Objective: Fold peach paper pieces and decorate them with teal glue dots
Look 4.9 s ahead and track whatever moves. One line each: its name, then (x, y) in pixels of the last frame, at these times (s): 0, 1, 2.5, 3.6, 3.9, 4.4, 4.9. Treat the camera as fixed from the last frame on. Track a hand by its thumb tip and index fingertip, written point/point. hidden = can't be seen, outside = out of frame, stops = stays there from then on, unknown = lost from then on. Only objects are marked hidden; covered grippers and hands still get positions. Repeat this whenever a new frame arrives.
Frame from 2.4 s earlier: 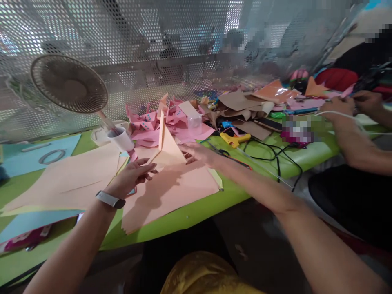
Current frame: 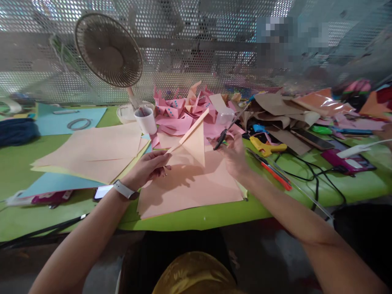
folded peach paper piece: (190, 149) hidden (168, 141) stops
black-handled scissors: (223, 136) (226, 135) (195, 173) stops
right hand: (212, 143)/(226, 130) (212, 140)/(230, 122) (188, 181)/(189, 180) stops

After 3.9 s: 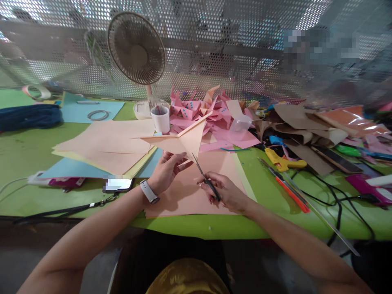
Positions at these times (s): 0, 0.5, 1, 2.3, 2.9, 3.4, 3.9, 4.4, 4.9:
left hand: (186, 154)/(177, 158) (187, 154)/(176, 160) (187, 154)/(179, 161) (187, 156)/(181, 160) (187, 155)/(180, 159) (186, 155)/(178, 159) (188, 157)/(181, 161) (188, 157)/(181, 160) (191, 161)/(185, 163)

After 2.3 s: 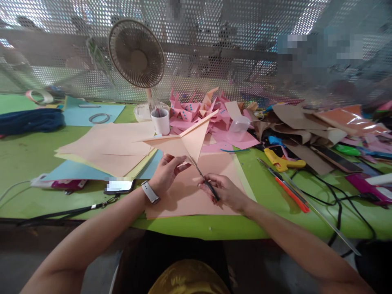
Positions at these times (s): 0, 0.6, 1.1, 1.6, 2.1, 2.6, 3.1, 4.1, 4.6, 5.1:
folded peach paper piece: (184, 144) (185, 143) (184, 144) (185, 147) (186, 147) (188, 148) (189, 150) (192, 151) (193, 153) (195, 154)
left hand: (187, 157)/(181, 161) (186, 156)/(180, 160) (186, 156)/(178, 160) (188, 158)/(181, 162) (188, 158)/(181, 162) (191, 162)/(184, 165) (179, 151)/(178, 153) (181, 153)/(183, 155) (182, 154)/(184, 156) (185, 156)/(186, 158)

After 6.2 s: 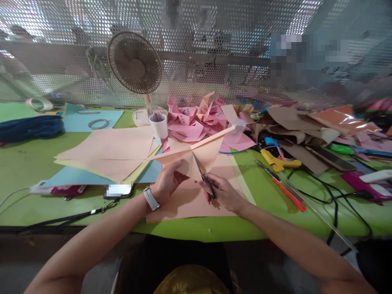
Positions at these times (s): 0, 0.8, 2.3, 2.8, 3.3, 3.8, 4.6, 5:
folded peach paper piece: (194, 158) (195, 158) (195, 161) (195, 176) (198, 183) (200, 180) stops
black-handled scissors: (204, 177) (204, 177) hidden (243, 173) stops
left hand: (184, 161)/(187, 163) (186, 162)/(189, 164) (188, 156)/(186, 156) (192, 170)/(192, 173) (196, 176)/(197, 169) (191, 171)/(195, 172) (191, 171)/(192, 172) (193, 175)/(193, 175)

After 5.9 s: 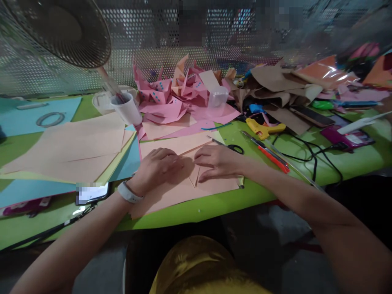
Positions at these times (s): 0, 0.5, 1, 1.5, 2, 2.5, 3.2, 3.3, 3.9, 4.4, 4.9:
left hand: (179, 165)/(181, 160) (183, 173)/(186, 166) (182, 173)/(184, 167) (184, 174)/(185, 167) (184, 174)/(186, 166) (182, 173)/(185, 166) (181, 172)/(184, 167) (180, 172)/(184, 168) (174, 163)/(176, 158) (170, 159)/(178, 157) (171, 164)/(178, 160)
right hand: (198, 180)/(194, 166) (196, 178)/(195, 168) (193, 183)/(196, 168) (193, 183)/(196, 166) (194, 182)/(196, 166) (191, 167)/(192, 162) (192, 167)/(194, 165) (192, 166)/(193, 165) (186, 158)/(187, 155) (186, 158)/(185, 155) (188, 156)/(183, 153)

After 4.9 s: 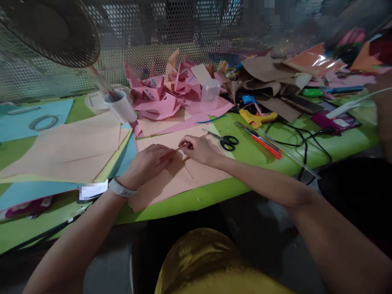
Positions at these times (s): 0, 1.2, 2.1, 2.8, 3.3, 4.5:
left hand: (170, 160)/(177, 156) (180, 171)/(178, 169) (180, 171)/(179, 167) (180, 172)/(178, 168) (180, 175)/(181, 170) (187, 179)/(188, 167)
right hand: (185, 151)/(181, 149) (185, 151)/(179, 148) (184, 151)/(179, 148) (185, 148)/(180, 145) (187, 177)/(179, 162) (197, 159)/(195, 155)

